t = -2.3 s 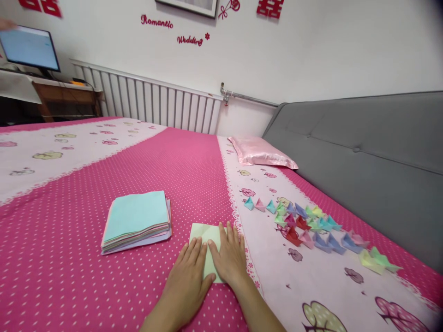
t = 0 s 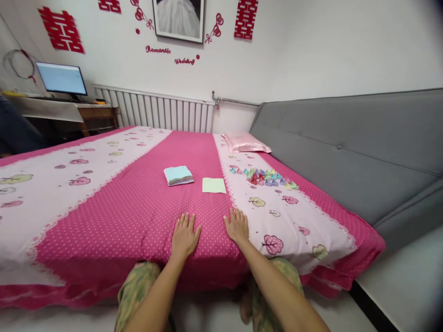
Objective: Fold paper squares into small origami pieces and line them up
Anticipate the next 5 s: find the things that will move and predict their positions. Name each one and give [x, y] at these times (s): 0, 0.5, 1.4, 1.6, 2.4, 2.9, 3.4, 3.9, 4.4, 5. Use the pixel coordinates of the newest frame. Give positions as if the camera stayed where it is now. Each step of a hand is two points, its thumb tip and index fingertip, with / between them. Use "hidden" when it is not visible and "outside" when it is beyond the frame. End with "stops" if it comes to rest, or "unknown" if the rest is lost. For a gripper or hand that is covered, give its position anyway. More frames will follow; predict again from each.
pale green paper square: [214, 185] [214, 185] [214, 185] [207, 189] [209, 224] [211, 220] [213, 208] [218, 208] [219, 210] [217, 216]
left hand: [200, 226]/[193, 215] [200, 225]/[194, 214] [202, 213]/[198, 214] [196, 210]/[192, 210] [197, 220]/[194, 212] [203, 215]/[203, 211] [207, 213]/[207, 205] [204, 211]/[211, 212] [203, 211]/[211, 213] [204, 213]/[210, 207]
right hand: [225, 217]/[232, 209] [225, 217]/[231, 209] [216, 198]/[220, 191] [214, 205]/[215, 195] [228, 220]/[230, 210] [222, 211]/[220, 207] [222, 211]/[223, 203] [230, 207]/[232, 206] [225, 209]/[224, 206] [236, 218]/[227, 220]

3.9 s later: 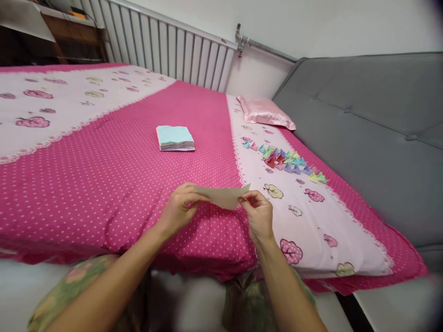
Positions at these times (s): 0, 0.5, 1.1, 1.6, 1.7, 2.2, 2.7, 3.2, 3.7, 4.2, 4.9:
pale green paper square: [223, 196] [224, 201] [218, 205] [217, 203] [215, 204] [214, 203] [214, 203] [214, 203] [214, 203] [216, 198] [217, 191]
left hand: [201, 199]/[212, 203] [199, 199]/[211, 205] [200, 201]/[211, 193] [207, 207]/[202, 189] [203, 204]/[199, 190] [212, 204]/[213, 189] [211, 206]/[210, 192] [205, 218]/[197, 193] [186, 216]/[201, 198] [194, 201]/[205, 196] [200, 191]/[195, 194]
right hand: [240, 198]/[244, 196] [233, 200]/[233, 195] [243, 210]/[230, 209] [232, 205]/[235, 190] [232, 205]/[234, 190] [208, 202]/[210, 187] [210, 202]/[217, 190] [225, 200]/[228, 192] [241, 213]/[231, 199] [238, 212]/[229, 201] [230, 198]/[234, 204]

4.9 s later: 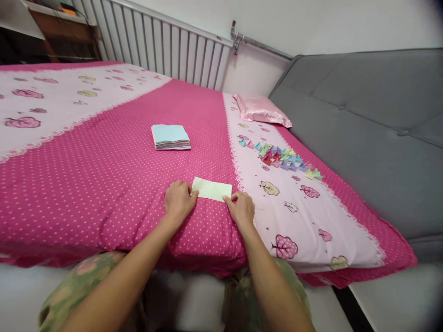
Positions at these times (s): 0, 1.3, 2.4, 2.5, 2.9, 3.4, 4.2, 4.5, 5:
pale green paper square: [213, 190] [211, 191] [212, 190] [209, 193] [203, 194] [199, 196] [211, 213] [211, 212] [214, 200]
left hand: [196, 190]/[191, 193] [214, 209]/[208, 188] [196, 180]/[192, 184] [193, 179]/[191, 183] [199, 190]/[201, 185] [197, 188]/[200, 187] [197, 225]/[216, 215] [200, 219]/[208, 215] [206, 205]/[204, 207]
right hand: [226, 196]/[230, 202] [212, 199]/[220, 187] [232, 190]/[225, 188] [228, 193]/[223, 192] [219, 197]/[222, 195] [210, 206]/[214, 195] [224, 205]/[219, 195] [229, 215]/[216, 207] [219, 212]/[219, 214]

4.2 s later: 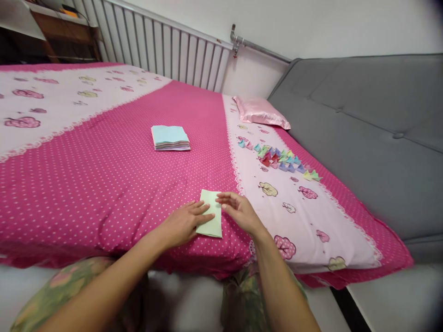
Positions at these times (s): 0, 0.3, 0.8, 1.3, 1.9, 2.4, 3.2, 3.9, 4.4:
pale green paper square: [210, 213] [211, 212] [213, 201] [212, 200] [210, 202] [210, 203] [212, 199] [219, 187] [202, 198]
left hand: [196, 226]/[215, 216] [199, 220]/[207, 215] [205, 206]/[203, 208] [206, 204]/[204, 196] [206, 209]/[210, 196] [206, 209]/[208, 197] [197, 206]/[196, 197] [218, 215]/[207, 186] [220, 208]/[219, 196]
right hand: [223, 205]/[218, 196] [228, 216]/[215, 208] [218, 213]/[218, 214] [218, 205]/[223, 199] [210, 208]/[212, 193] [210, 208]/[217, 194] [218, 203]/[227, 193] [229, 198]/[229, 198] [207, 215]/[207, 200]

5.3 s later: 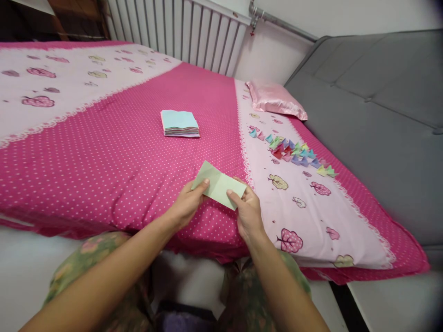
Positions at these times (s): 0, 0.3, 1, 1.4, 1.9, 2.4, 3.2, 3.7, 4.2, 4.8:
pale green paper square: [219, 185] [217, 183] [223, 177] [216, 181] [212, 180] [202, 173] [213, 180] [213, 176] [209, 189] [209, 191]
left hand: [210, 180]/[215, 177] [204, 174]/[211, 172] [188, 164]/[207, 167] [218, 184]/[225, 183] [215, 182]/[222, 179] [201, 174]/[205, 170] [210, 185]/[219, 179] [211, 187]/[221, 178] [199, 177]/[196, 164] [218, 224]/[219, 198]
right hand: [229, 190]/[235, 179] [233, 187]/[234, 183] [237, 185]/[240, 181] [227, 190]/[229, 183] [236, 185]/[240, 184] [242, 188]/[241, 172] [228, 196]/[223, 188] [227, 195]/[224, 189] [223, 201]/[216, 195] [215, 224]/[218, 184]

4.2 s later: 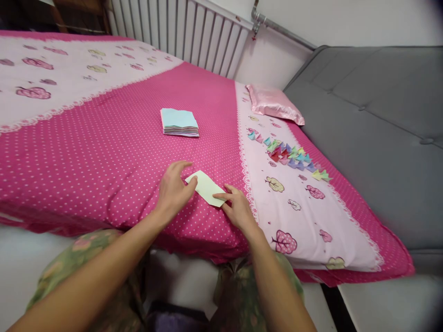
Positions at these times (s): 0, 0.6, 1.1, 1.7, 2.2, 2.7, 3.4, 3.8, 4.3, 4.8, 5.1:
pale green paper square: [207, 188] [207, 190] [206, 189] [207, 191] [205, 186] [205, 187] [205, 186] [205, 186] [205, 187] [205, 186] [211, 179]
left hand: [198, 176]/[195, 163] [215, 224]/[217, 198] [202, 224]/[209, 199] [197, 207]/[204, 199] unknown
right hand: [221, 201]/[213, 195] [213, 223]/[217, 184] [215, 221]/[216, 192] [222, 210]/[218, 195] [222, 194]/[219, 194] [222, 193]/[225, 196] [214, 195]/[224, 187] [226, 196]/[228, 187] [237, 196]/[231, 187] [220, 193]/[223, 184] [226, 189]/[229, 181]

